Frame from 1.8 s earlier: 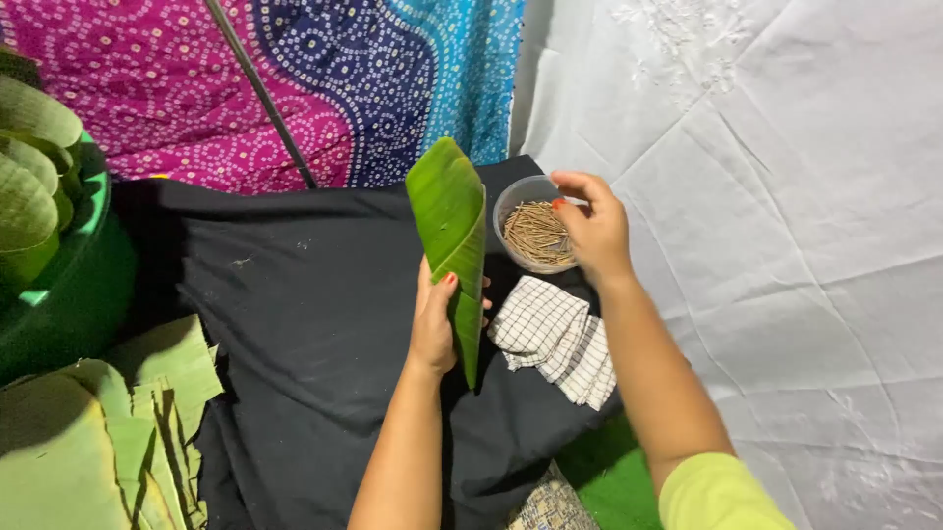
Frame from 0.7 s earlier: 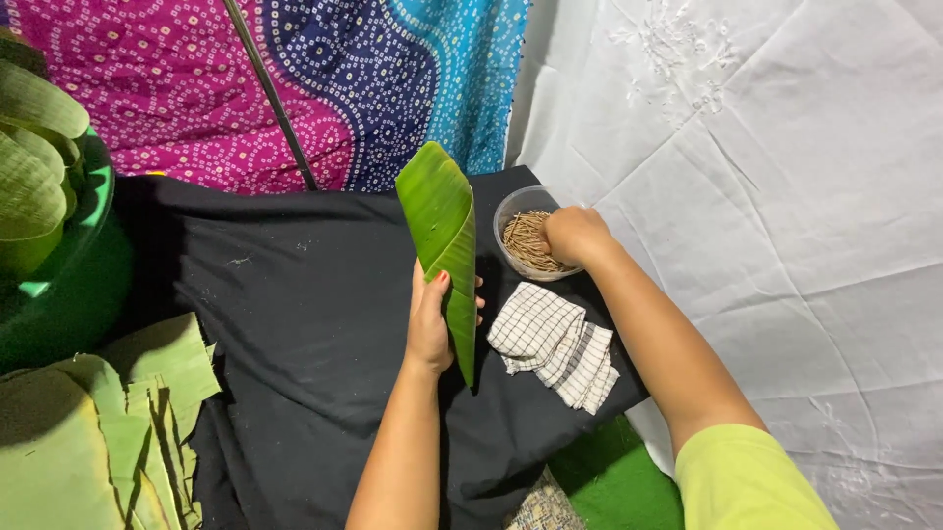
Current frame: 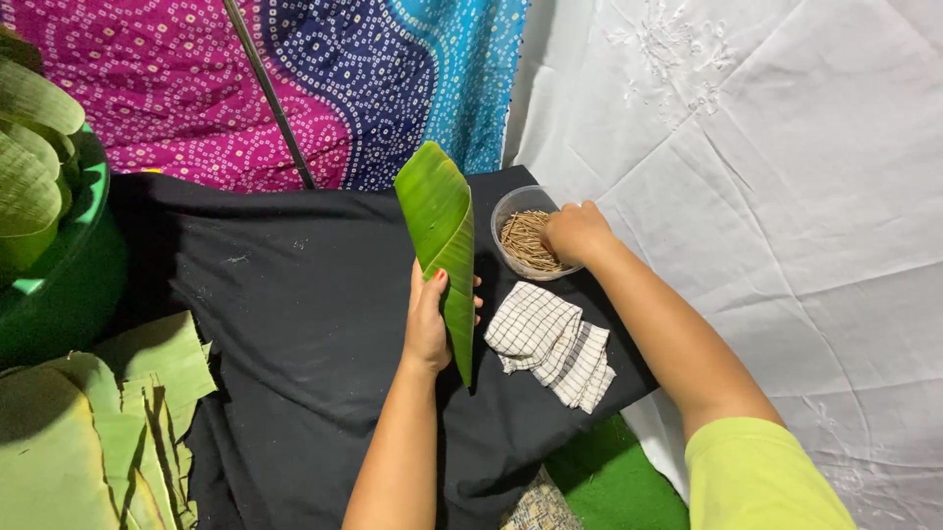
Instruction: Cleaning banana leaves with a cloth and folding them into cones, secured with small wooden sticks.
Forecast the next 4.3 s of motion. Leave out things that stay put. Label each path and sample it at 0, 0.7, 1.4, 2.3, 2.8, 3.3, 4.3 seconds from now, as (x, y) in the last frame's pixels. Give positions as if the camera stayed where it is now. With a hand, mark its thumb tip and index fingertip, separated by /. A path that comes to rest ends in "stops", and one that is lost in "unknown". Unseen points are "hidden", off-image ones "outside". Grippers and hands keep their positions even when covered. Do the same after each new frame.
banana leaf cone: (443, 252) (433, 252) (442, 251) (452, 245) (461, 247) (466, 244) (467, 255)
left hand: (439, 271)/(434, 242) (416, 265)/(458, 265) (434, 272)/(440, 248) (452, 275)/(424, 234) (458, 278)/(438, 237) (462, 281)/(450, 240) (464, 289)/(447, 247)
right hand: (562, 243)/(557, 251) (567, 256)/(559, 255) (553, 232)/(544, 221) (489, 267)/(495, 278) (481, 263)/(490, 271) (482, 259)/(491, 261) (502, 257)/(501, 217)

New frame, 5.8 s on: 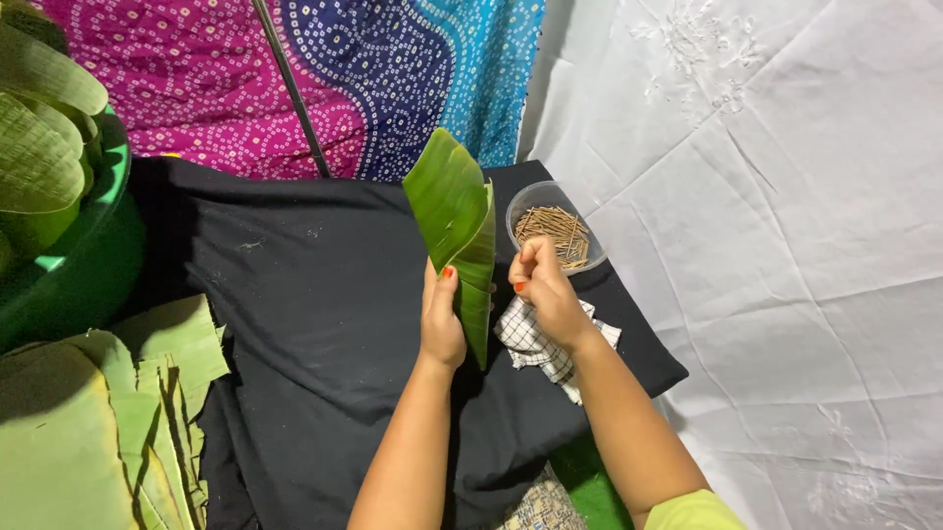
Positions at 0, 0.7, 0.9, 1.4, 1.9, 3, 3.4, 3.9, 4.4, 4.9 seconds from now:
banana leaf cone: (461, 243) (466, 242) (474, 239) (489, 232) (475, 225) (446, 220) (441, 224) (441, 224) (441, 232) (448, 230)
small wooden stick: hidden (488, 285) (478, 277) (489, 263) hidden (467, 268) (468, 270) hidden hidden hidden
left hand: (445, 267)/(461, 240) (462, 277)/(444, 225) (464, 277)/(436, 221) (509, 290)/(480, 278) (472, 269)/(468, 266) (458, 265)/(453, 267) (454, 266)/(455, 264) (450, 271)/(457, 269) stops
right hand: (519, 284)/(526, 261) (478, 288)/(475, 253) (482, 280)/(474, 255) (499, 262)/(497, 253) (499, 253)/(492, 249) (476, 276)/(472, 272) (478, 268)/(474, 267) (474, 273)/(476, 271) (465, 284)/(469, 283) (467, 282)/(472, 283)

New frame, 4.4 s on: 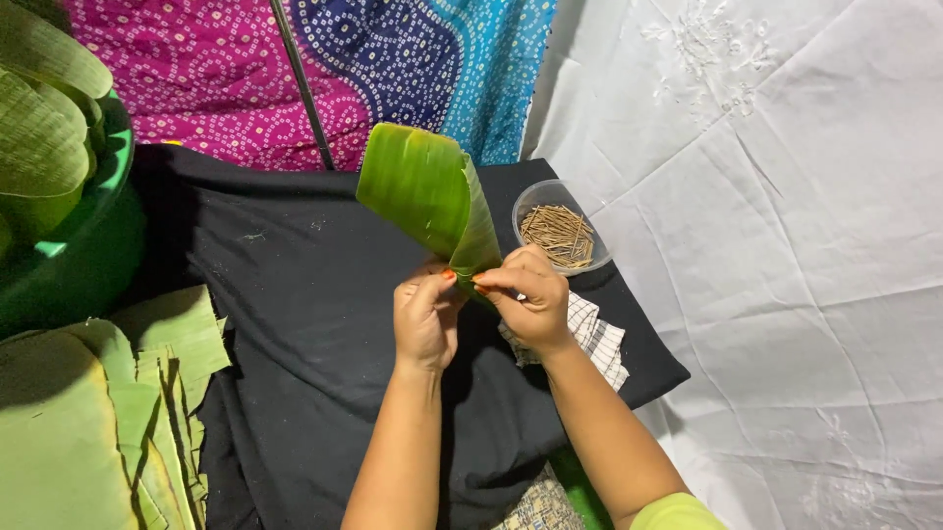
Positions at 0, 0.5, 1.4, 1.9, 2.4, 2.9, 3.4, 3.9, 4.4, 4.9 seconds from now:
banana leaf cone: (449, 228) (456, 227) (455, 228) (459, 223) (466, 215) (527, 199) (479, 233) (223, 234) outside outside
small wooden stick: hidden hidden (473, 272) (483, 270) (493, 268) (510, 274) (428, 286) (230, 269) hidden hidden
left hand: (449, 274)/(455, 275) (455, 274)/(460, 271) (454, 270)/(461, 269) (457, 271)/(461, 270) (475, 270)/(475, 255) (538, 308)/(434, 225) (407, 340)/(402, 279) (167, 377)/(166, 326) outside outside
right hand: (473, 281)/(478, 281) (476, 280)/(481, 281) (485, 272)/(479, 272) (482, 272)/(477, 273) (465, 290)/(495, 244) (522, 269)/(515, 227) (489, 237)/(455, 215) (314, 159)/(278, 161) outside outside

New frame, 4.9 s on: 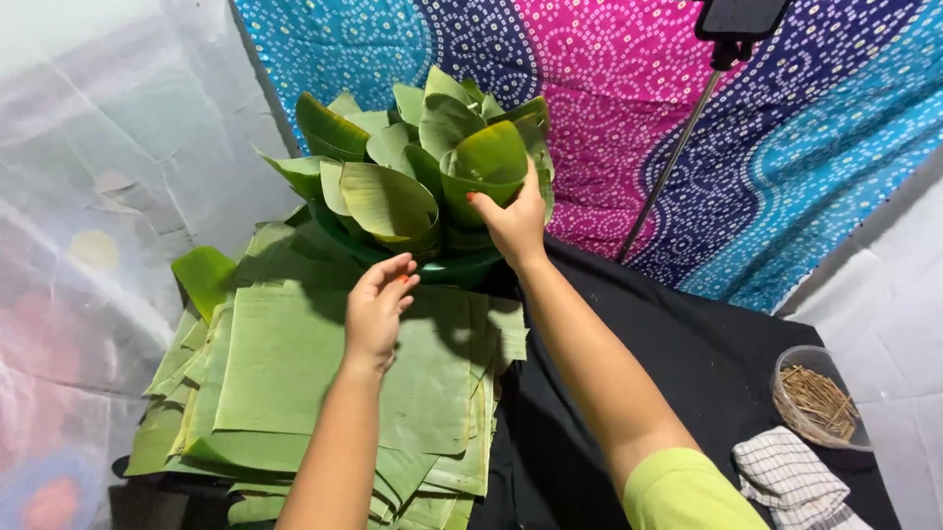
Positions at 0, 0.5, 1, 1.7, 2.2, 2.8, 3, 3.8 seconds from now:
rectangular banana leaf sheet: (342, 368) (342, 368) (342, 368) (394, 363) (574, 361) (647, 389) (656, 389) (651, 379)
white checkered cloth: (793, 480) (793, 480) (793, 480) (793, 480) (793, 480) (793, 480) (793, 487) (879, 500)
left hand: (404, 283)/(406, 256) (299, 353)/(291, 328) (255, 403)/(224, 387) (275, 409)/(279, 399) (463, 396)/(461, 387) (542, 403)/(544, 383) (539, 404)/(530, 371) (541, 404)/(535, 374)
right hand: (467, 198)/(514, 147) (481, 248)/(538, 192) (461, 395)/(468, 348) (500, 408)/(497, 371) (685, 438)/(690, 397) (762, 468)/(776, 442) (783, 490)/(782, 460) (869, 502)/(906, 486)

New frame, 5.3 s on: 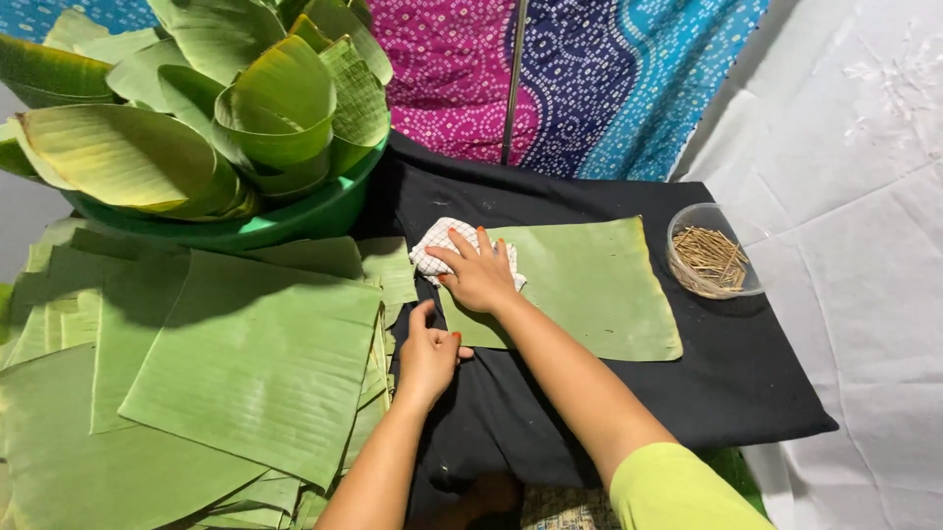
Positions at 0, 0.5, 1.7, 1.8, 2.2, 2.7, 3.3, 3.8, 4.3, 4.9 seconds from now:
white checkered cloth: (461, 255) (595, 232) (594, 257) (611, 258) (514, 256) (528, 304) (639, 305) (509, 302) (569, 252) (516, 219)
left hand: (453, 336)/(430, 311) (454, 346)/(465, 337) (455, 350)/(454, 341) (455, 349)/(454, 340) (452, 342)/(456, 338) (453, 344)/(454, 337) (452, 344)/(456, 337) (455, 349)/(437, 323) (457, 354)/(439, 314) (460, 351)/(462, 329)
right hand: (441, 277)/(430, 252) (573, 247)/(567, 220) (560, 273)/(560, 243) (579, 269)/(582, 240) (516, 269)/(497, 246) (497, 341)/(491, 302) (615, 331)/(607, 296) (525, 311)/(501, 287) (546, 268)/(532, 248) (526, 237)/(508, 228)

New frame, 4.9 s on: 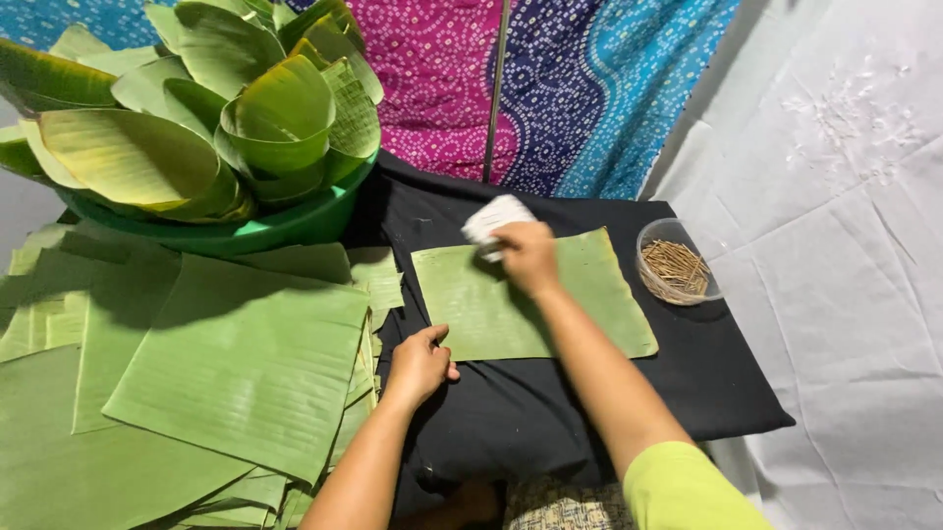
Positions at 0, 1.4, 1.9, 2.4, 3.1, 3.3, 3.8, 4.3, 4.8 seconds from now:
rectangular banana leaf sheet: (530, 297) (530, 297) (530, 297) (530, 297) (519, 316) (524, 330) (528, 302) (512, 306) (537, 306)
white checkered cloth: (498, 227) (484, 297) (595, 305) (702, 351) (776, 392) (776, 392) (776, 392) (776, 392) (767, 360)
left hand: (447, 354)/(449, 333) (441, 353)/(446, 350) (441, 354)/(452, 348) (448, 364)/(459, 344) (416, 326)/(422, 323) (414, 337)/(388, 300) (421, 337)/(411, 313) (414, 344)/(412, 298) (437, 357)/(439, 320)
right hand: (508, 246)/(492, 237) (447, 328)/(427, 304) (535, 328)/(525, 295) (647, 350)/(632, 323) (618, 363)/(607, 350) (651, 352)/(623, 331) (620, 250)/(623, 237) (632, 362)/(640, 323) (692, 322)/(716, 307)

